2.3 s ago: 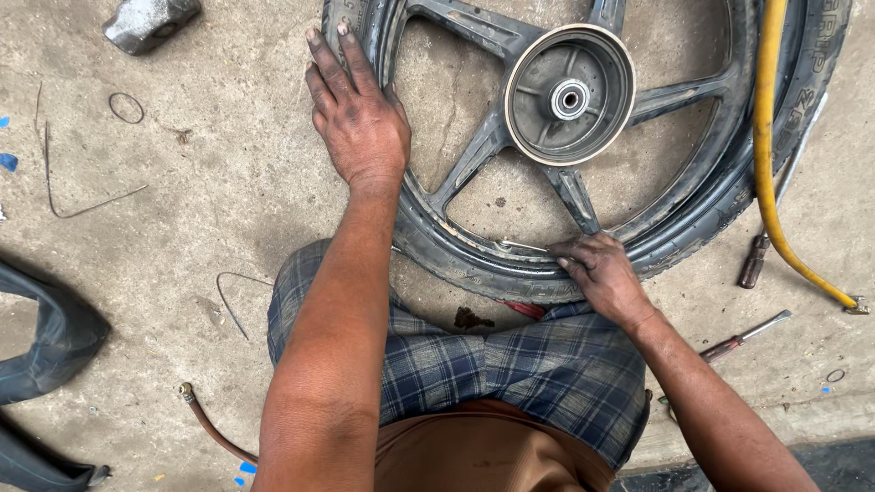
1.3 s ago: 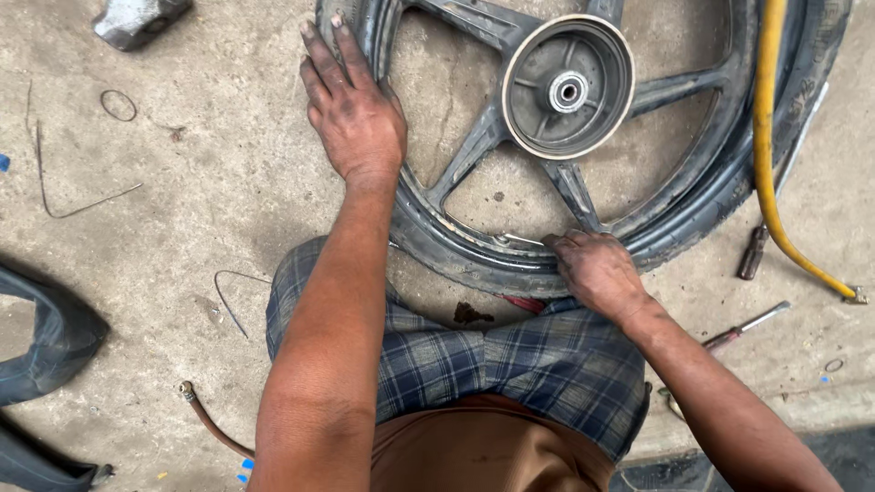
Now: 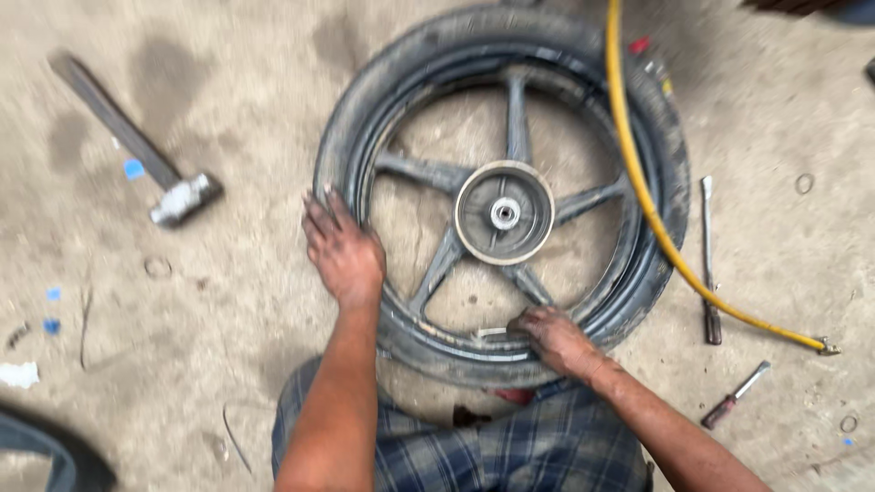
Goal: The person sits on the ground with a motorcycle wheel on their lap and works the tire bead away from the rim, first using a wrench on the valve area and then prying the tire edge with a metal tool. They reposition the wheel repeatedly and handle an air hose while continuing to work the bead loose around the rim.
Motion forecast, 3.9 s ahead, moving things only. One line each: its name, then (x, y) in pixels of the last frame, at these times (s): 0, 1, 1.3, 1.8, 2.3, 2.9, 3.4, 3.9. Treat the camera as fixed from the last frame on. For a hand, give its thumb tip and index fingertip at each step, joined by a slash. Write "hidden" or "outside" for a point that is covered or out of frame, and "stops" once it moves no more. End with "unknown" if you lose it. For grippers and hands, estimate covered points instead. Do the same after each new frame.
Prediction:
small silver wrench: (500, 331) (544, 174) (632, 118) (499, 338) (470, 337) (517, 306) (509, 332) (454, 311)
left hand: (367, 224)/(326, 187) (359, 225)/(320, 190) (362, 233)/(313, 192) (366, 229)/(314, 184) (376, 230)/(321, 184) (373, 225)/(322, 183) (371, 233)/(321, 194) (405, 180)/(370, 139)
right hand: (530, 341)/(511, 326) (558, 186)/(552, 177) (640, 145)/(636, 124) (519, 344)/(498, 333) (453, 341)/(450, 337) (535, 322)/(521, 307) (535, 337)/(520, 321) (471, 318)/(467, 312)

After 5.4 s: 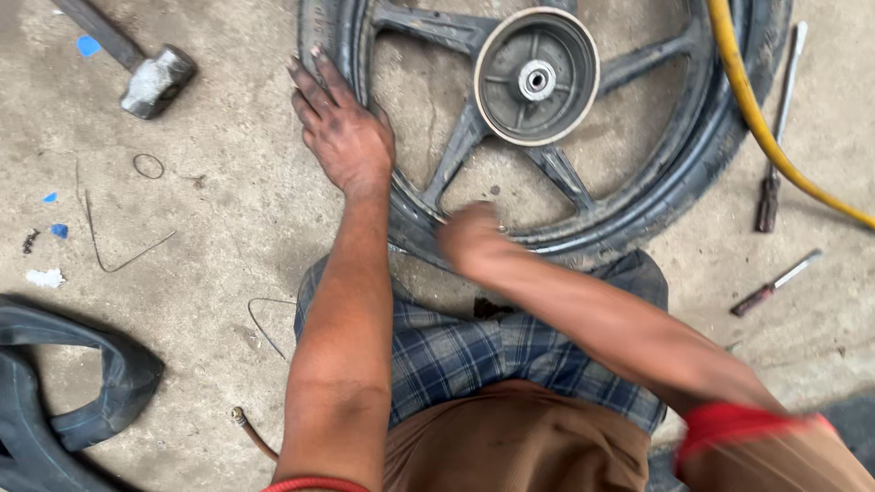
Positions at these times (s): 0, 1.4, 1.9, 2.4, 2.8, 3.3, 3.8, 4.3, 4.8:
small silver wrench: hidden (524, 225) (516, 201) (507, 173) (504, 166) stops
yellow air hose: (756, 123) (756, 123) (756, 123) (756, 123) (689, 37) outside outside hidden hidden
left hand: (374, 104)/(307, 48) (375, 113)/(312, 56) (366, 110)/(305, 53) (353, 107)/(290, 57) (328, 100)/(252, 47) (359, 90)/(277, 26) (617, 189)/(586, 36) (747, 403)/(811, 299) (806, 270)/outside
right hand: (473, 235)/(471, 238) (558, 228)/(543, 221) (481, 211)/(480, 211) (508, 212)/(514, 184) (816, 168)/(766, 161) outside outside (482, 165)/(491, 121) unknown

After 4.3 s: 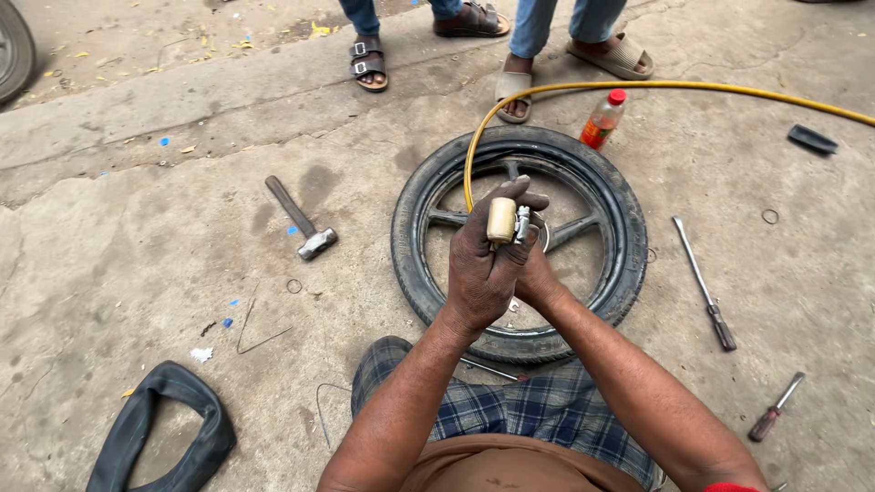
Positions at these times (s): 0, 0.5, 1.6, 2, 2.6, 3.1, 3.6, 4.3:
yellow air hose: (484, 123) (611, 99) (596, 301) (676, 295) (688, 292) (675, 308) (807, 381) (755, 388)
left hand: (536, 230)/(526, 183) (563, 208)/(596, 183) (505, 319)/(492, 279) (511, 396)/(505, 327) (520, 390)/(519, 322) (516, 394)/(515, 337) (464, 354)/(455, 313) (427, 320)/(413, 302)
right hand: (479, 259)/(482, 237) (676, 19)/(681, 19) (551, 286)/(533, 304) (532, 340)/(538, 336) (512, 336)/(515, 337) (542, 328)/(548, 330) (663, 405)/(688, 414) outside

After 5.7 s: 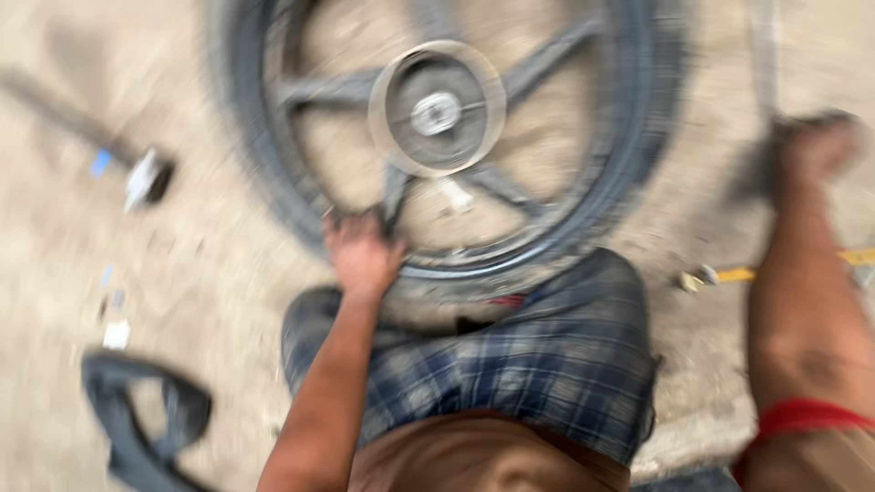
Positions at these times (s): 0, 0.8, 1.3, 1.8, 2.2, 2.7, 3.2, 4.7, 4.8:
small green-handled valve tool: hidden (481, 217) (497, 212) (483, 202) (469, 201) (470, 204) (464, 221) (454, 221) (453, 220)
left hand: (401, 239)/(374, 212) (417, 220)/(396, 203) (422, 217)/(401, 201) (421, 216)/(401, 203) (421, 216)/(402, 202) (424, 220)/(398, 194) (478, 182)/(460, 184) (468, 171)/(448, 180) (468, 175)/(451, 186)
right hand: (794, 122)/(801, 119) (482, 224)/(498, 226) (497, 228)/(500, 203) (491, 209)/(495, 200) (469, 202)/(473, 199) (463, 211)/(481, 211) (455, 198)/(461, 196) (438, 203)/(438, 194) (438, 206)/(441, 204)

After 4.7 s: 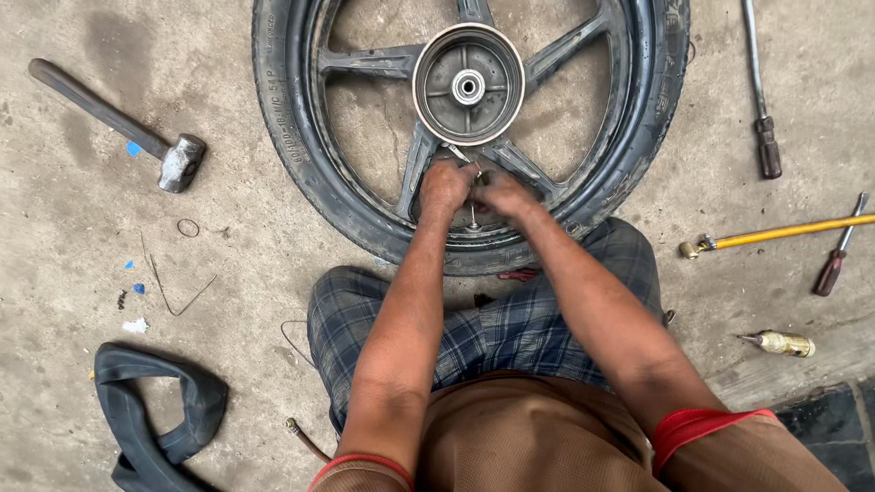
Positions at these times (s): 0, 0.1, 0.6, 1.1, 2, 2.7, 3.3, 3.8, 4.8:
yellow air hose: (785, 232) (785, 232) (785, 232) (785, 232) (785, 232) (785, 232) (807, 256) (707, 165) (753, 190)
small green-handled valve tool: (474, 200) (473, 198) (472, 199) (472, 199) (473, 199) (704, 157) (721, 111) stops
left hand: (485, 155)/(463, 166) (484, 159)/(466, 172) (484, 159)/(465, 166) (484, 158)/(462, 167) (480, 159)/(467, 159) (422, 214)/(403, 176) (505, 281)/(477, 209) (501, 289)/(478, 193) (494, 273)/(478, 193)
right hand: (456, 187)/(455, 179) (455, 190)/(457, 189) (457, 187)/(458, 184) (459, 191)/(467, 196) (463, 195)/(461, 196) (691, 180)/(702, 157) (612, 236)/(591, 235) (502, 217)/(498, 195) (490, 208)/(493, 194)

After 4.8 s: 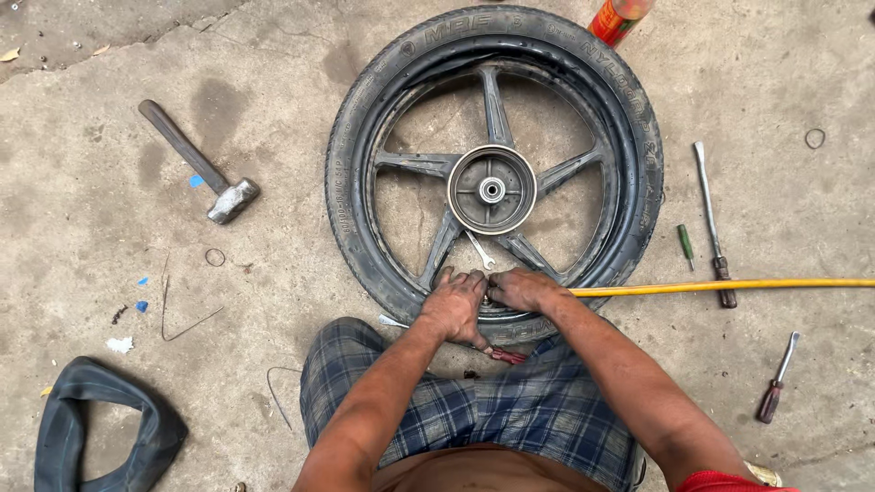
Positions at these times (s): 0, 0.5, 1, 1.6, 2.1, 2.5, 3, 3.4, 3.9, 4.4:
yellow air hose: (711, 286) (707, 284) (719, 287) (753, 276) (753, 276) (753, 276) hidden hidden hidden hidden
left hand: (484, 355)/(479, 280) (484, 355)/(480, 283) (487, 348)/(485, 277) (376, 166)/(324, 121) (366, 227)/(297, 216) (355, 207)/(306, 192) (349, 212)/(289, 194) (333, 186)/(275, 142) (328, 196)/(286, 156) (344, 194)/(297, 151)
right hand: (487, 295)/(491, 285) (488, 295)/(492, 286) (494, 292)/(498, 284) (637, 337)/(641, 331) (405, 207)/(402, 198) (368, 213)/(350, 216) (370, 211)/(341, 233) (369, 189)/(350, 195) (370, 131)/(341, 137) (380, 133)/(347, 141)

